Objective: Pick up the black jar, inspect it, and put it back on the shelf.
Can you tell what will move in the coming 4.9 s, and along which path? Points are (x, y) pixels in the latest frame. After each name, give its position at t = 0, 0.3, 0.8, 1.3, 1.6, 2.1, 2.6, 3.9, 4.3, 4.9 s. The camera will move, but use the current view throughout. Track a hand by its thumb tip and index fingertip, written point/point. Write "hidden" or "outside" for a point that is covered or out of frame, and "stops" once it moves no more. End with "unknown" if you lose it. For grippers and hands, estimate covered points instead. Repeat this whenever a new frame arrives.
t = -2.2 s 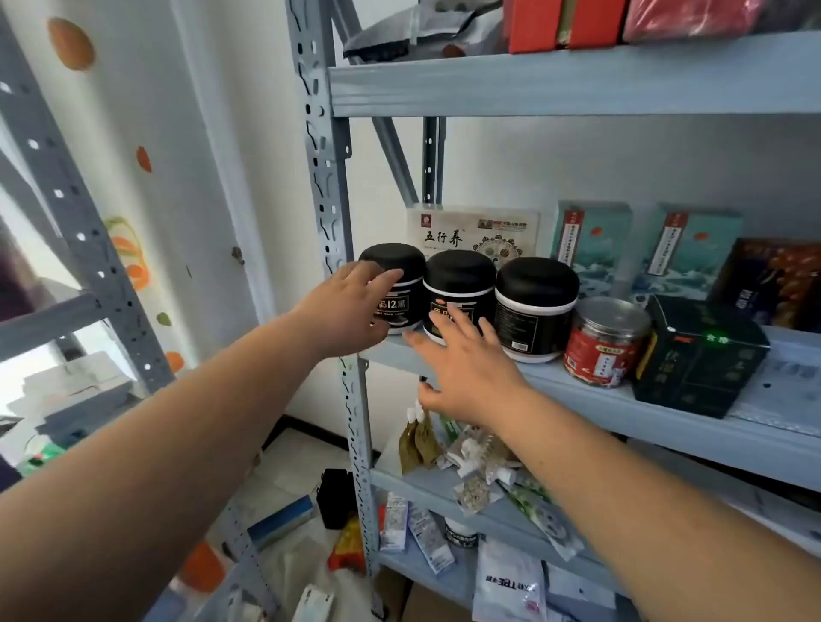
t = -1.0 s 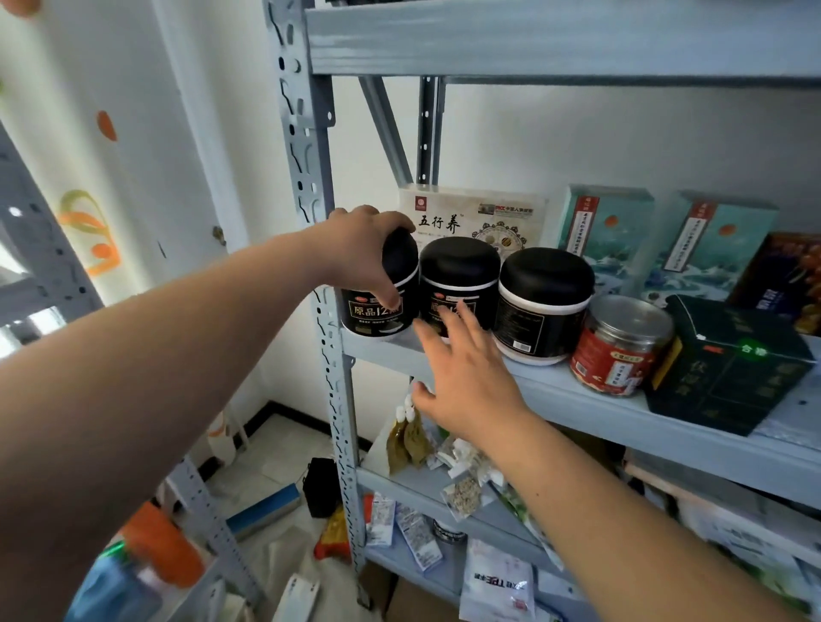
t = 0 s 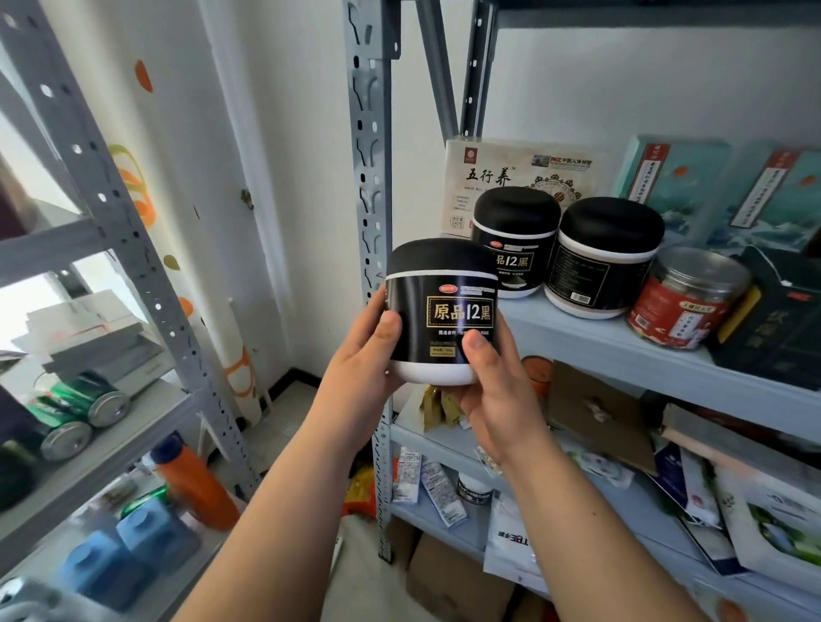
black jar with gold lettering: (443, 310) (423, 313) (411, 311) (403, 310) (401, 310) (387, 320) (393, 336) (395, 367) (378, 373) (383, 381)
black screw lid: (443, 257) (421, 262) (407, 252) (393, 250) (391, 248) (379, 259) (394, 273) (405, 352) (424, 370) (420, 376)
left hand: (399, 310)/(400, 285) (399, 315)/(396, 293) (349, 313)/(401, 311) (343, 317)/(398, 310) (344, 297)/(391, 297) (332, 312)/(393, 313) (372, 326)/(421, 330) (334, 356)/(401, 349) (341, 381)/(344, 320) (339, 375)/(356, 342)
right hand: (453, 336)/(458, 299) (419, 339)/(465, 280) (403, 378)/(467, 273) (393, 383)/(456, 275) (391, 383)/(459, 278) (380, 388)/(444, 277) (415, 357)/(443, 281) (391, 430)/(438, 312) (392, 368)/(418, 312) (386, 412)/(407, 309)

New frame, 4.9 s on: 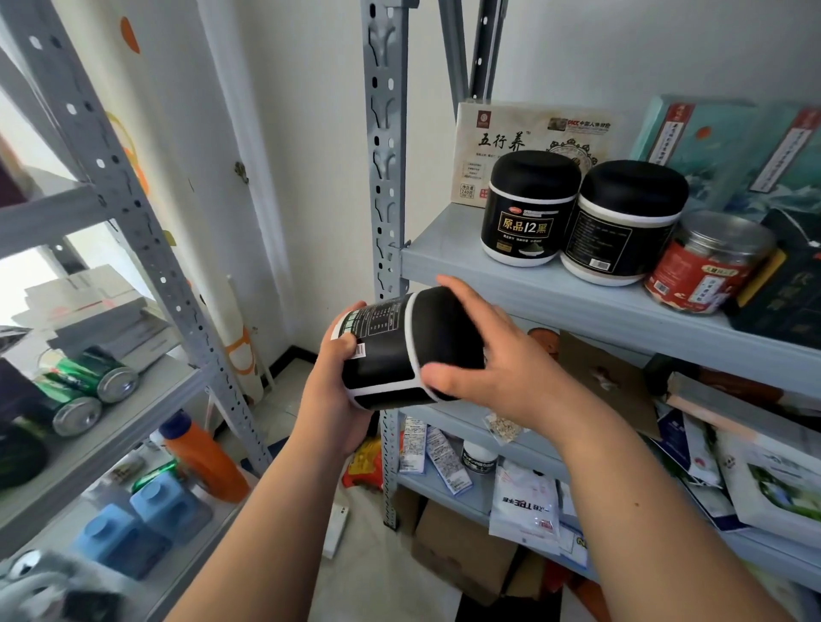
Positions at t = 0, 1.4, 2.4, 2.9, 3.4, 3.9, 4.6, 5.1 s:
black jar with gold lettering: (408, 348) (391, 351) (422, 355) (431, 357) (432, 354) (433, 352) (436, 325) (484, 310)
black screw lid: (448, 341) (499, 310) (482, 340) (486, 354) (481, 348) (479, 340) (485, 293) (486, 265)
left hand: (364, 342)/(375, 312) (336, 334)/(375, 324) (366, 325)/(393, 312) (374, 311)/(396, 301) (377, 308)/(396, 299) (363, 308)/(406, 319) (391, 315)/(409, 308) (451, 328)/(444, 294)
right hand: (417, 376)/(432, 274) (480, 316)/(488, 243) (441, 384)/(448, 279) (443, 396)/(442, 304) (463, 382)/(467, 256) (454, 411)/(458, 264) (461, 326)/(484, 254) (500, 298)/(522, 231)

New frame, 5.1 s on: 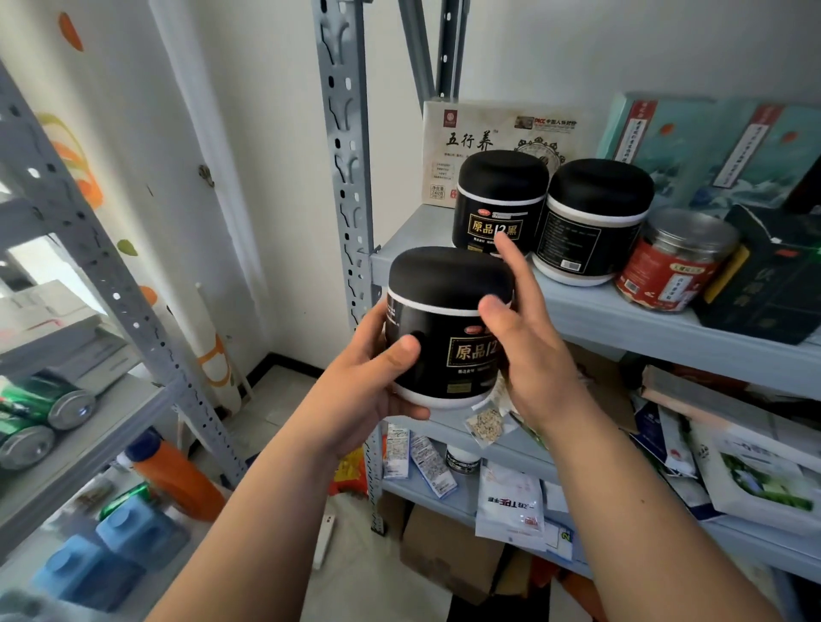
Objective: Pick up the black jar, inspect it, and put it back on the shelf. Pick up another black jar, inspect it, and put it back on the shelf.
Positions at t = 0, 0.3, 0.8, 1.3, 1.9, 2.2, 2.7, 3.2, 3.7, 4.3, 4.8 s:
black jar with gold lettering: (448, 326) (432, 306) (423, 215) (430, 206) (419, 190) stops
black jar with gold lettering: (499, 207) (499, 207) (499, 207) (497, 204) (494, 208) (500, 211) (507, 219) (496, 231) (481, 287) (415, 288) (412, 292)
black screw lid: (450, 276) (431, 264) (423, 183) (430, 174) (420, 162) stops
black screw lid: (503, 174) (503, 174) (503, 174) (500, 169) (498, 171) (513, 173) (524, 178) (499, 168) (491, 225) (404, 225) (405, 224)
left hand: (419, 340)/(413, 302) (459, 336)/(393, 243) (442, 249)/(395, 152) (444, 232)/(417, 163) (430, 214)/(420, 147) (525, 195)/(507, 144) (540, 220)/(534, 152) (513, 189)/(482, 132) (429, 280)/(433, 256) (386, 312)/(386, 281) (365, 307)/(400, 288)
right hand: (468, 308)/(490, 236) (438, 316)/(465, 225) (483, 230)/(498, 146) (487, 220)/(504, 152) (491, 222)/(504, 154) (539, 232)/(562, 152) (537, 246)/(566, 152) (494, 283)/(528, 197) (488, 321)/(492, 279) (419, 362)/(475, 253) (415, 366)/(487, 264)

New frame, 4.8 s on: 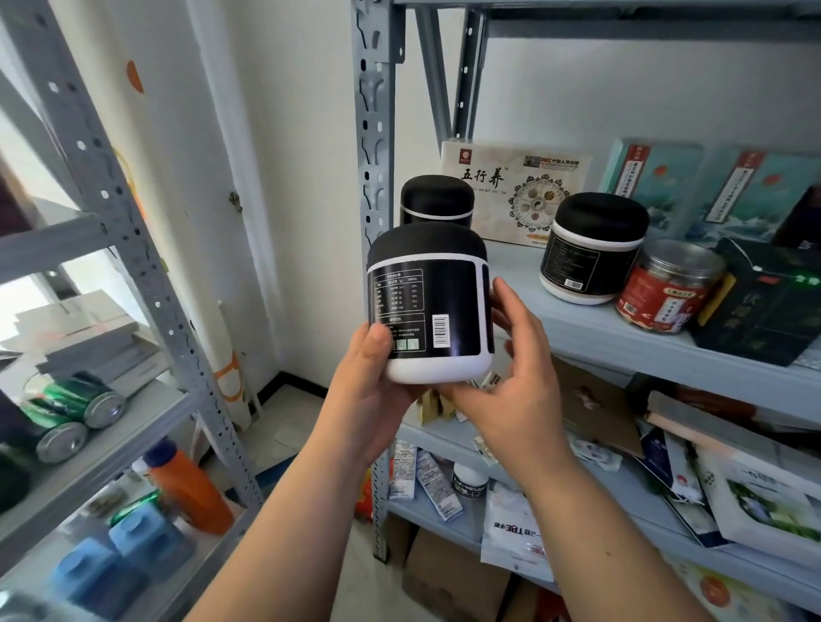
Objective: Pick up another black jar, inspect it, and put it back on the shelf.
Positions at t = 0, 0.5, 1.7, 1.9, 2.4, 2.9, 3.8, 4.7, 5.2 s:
black jar with gold lettering: (430, 303) (424, 312) (409, 333) (405, 329) (423, 345) (402, 350) (390, 358) (403, 369) (397, 377)
black screw lid: (427, 244) (423, 251) (412, 271) (408, 273) (443, 313) (438, 333) (417, 344) (442, 357) (459, 358)
left hand: (392, 310)/(419, 301) (370, 307)/(416, 305) (366, 334)/(425, 343) (352, 331)/(412, 331) (359, 326)/(410, 334) (371, 352)/(373, 324) (346, 339)/(359, 336) (361, 354)/(365, 329) (358, 355)/(375, 333)
right hand: (431, 367)/(496, 279) (412, 383)/(488, 272) (454, 322)/(446, 281) (446, 331)/(467, 272) (421, 350)/(460, 293) (413, 349)/(435, 279) (405, 394)/(409, 281) (413, 374)/(427, 286) (418, 387)/(430, 298)

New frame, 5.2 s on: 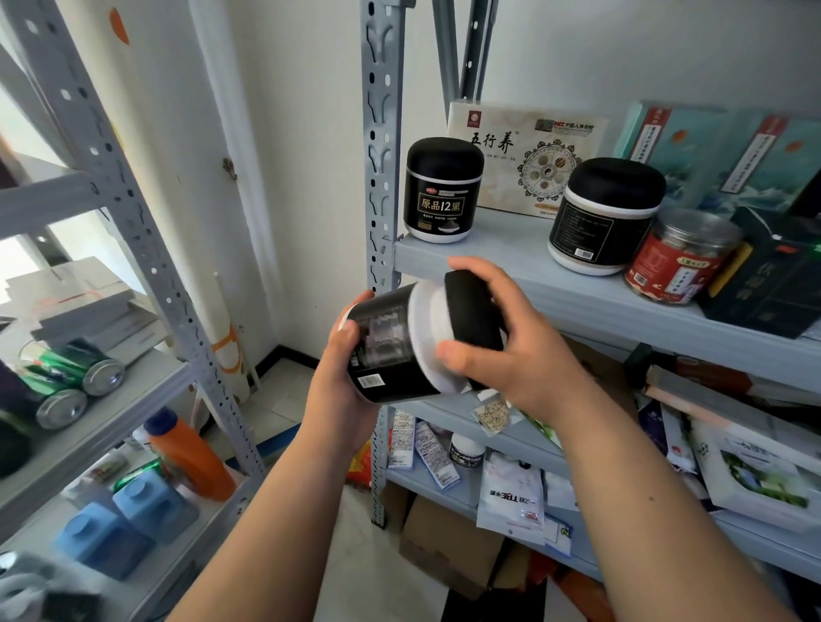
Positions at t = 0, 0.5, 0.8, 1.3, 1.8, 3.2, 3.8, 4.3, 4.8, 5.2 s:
black jar with gold lettering: (408, 342) (391, 346) (392, 354) (391, 342) (409, 332) (412, 350) (427, 350) (433, 338) (460, 327) (497, 283)
black screw lid: (475, 322) (501, 314) (479, 315) (499, 315) (465, 325) (457, 347) (480, 350) (471, 326) (499, 295) (522, 239)
left hand: (368, 320)/(382, 299) (337, 331)/(387, 309) (351, 322)/(387, 317) (340, 317)/(376, 302) (361, 303)/(372, 280) (358, 322)/(374, 301) (386, 334)/(387, 297) (385, 313)/(404, 304) (418, 303)/(470, 329) (480, 274)/(508, 284)
right hand: (432, 351)/(444, 261) (477, 323)/(482, 245) (436, 351)/(459, 252) (456, 342)/(480, 249) (423, 370)/(444, 264) (441, 395)/(439, 278) (468, 337)/(462, 287) (461, 369)/(478, 270) (517, 311)/(506, 268) (565, 236)/(548, 219)

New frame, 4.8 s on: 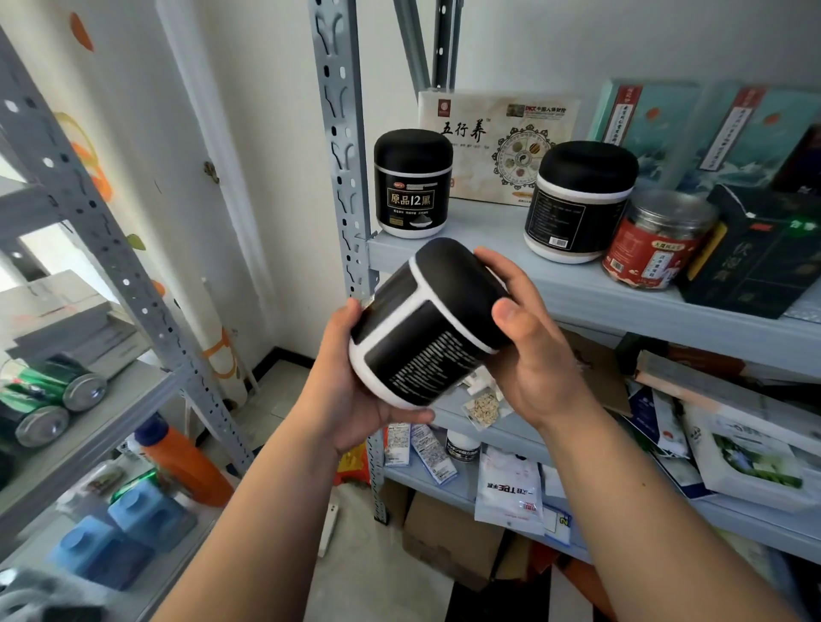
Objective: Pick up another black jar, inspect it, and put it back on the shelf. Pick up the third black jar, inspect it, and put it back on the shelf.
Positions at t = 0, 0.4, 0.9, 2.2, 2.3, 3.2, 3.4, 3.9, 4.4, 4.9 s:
black jar with gold lettering: (430, 324) (463, 277) (486, 240) (487, 192) stops
black jar with white lettering: (580, 203) (580, 203) (580, 203) (580, 203) (580, 203) (580, 203) (580, 202) (608, 197) (672, 277) (684, 318)
black screw lid: (466, 290) (483, 232) (489, 197) (488, 158) stops
left hand: (379, 303)/(437, 326) (436, 271)/(474, 278) (473, 241)/(492, 257) (464, 307)/(448, 241) (465, 309)/(452, 244) (625, 193)/(617, 118) (639, 191)/(615, 134) (673, 187)/(660, 117) (720, 230)/(659, 176) (773, 293)/(639, 287)
right hand: (477, 306)/(470, 261) (520, 226)/(509, 208) (522, 202)/(514, 162) (477, 201)/(486, 134) (477, 201)/(486, 132) (631, 230)/(646, 183) (636, 230)/(649, 182) (637, 238)/(658, 179) (757, 371)/(745, 229) (769, 416)/(759, 299)

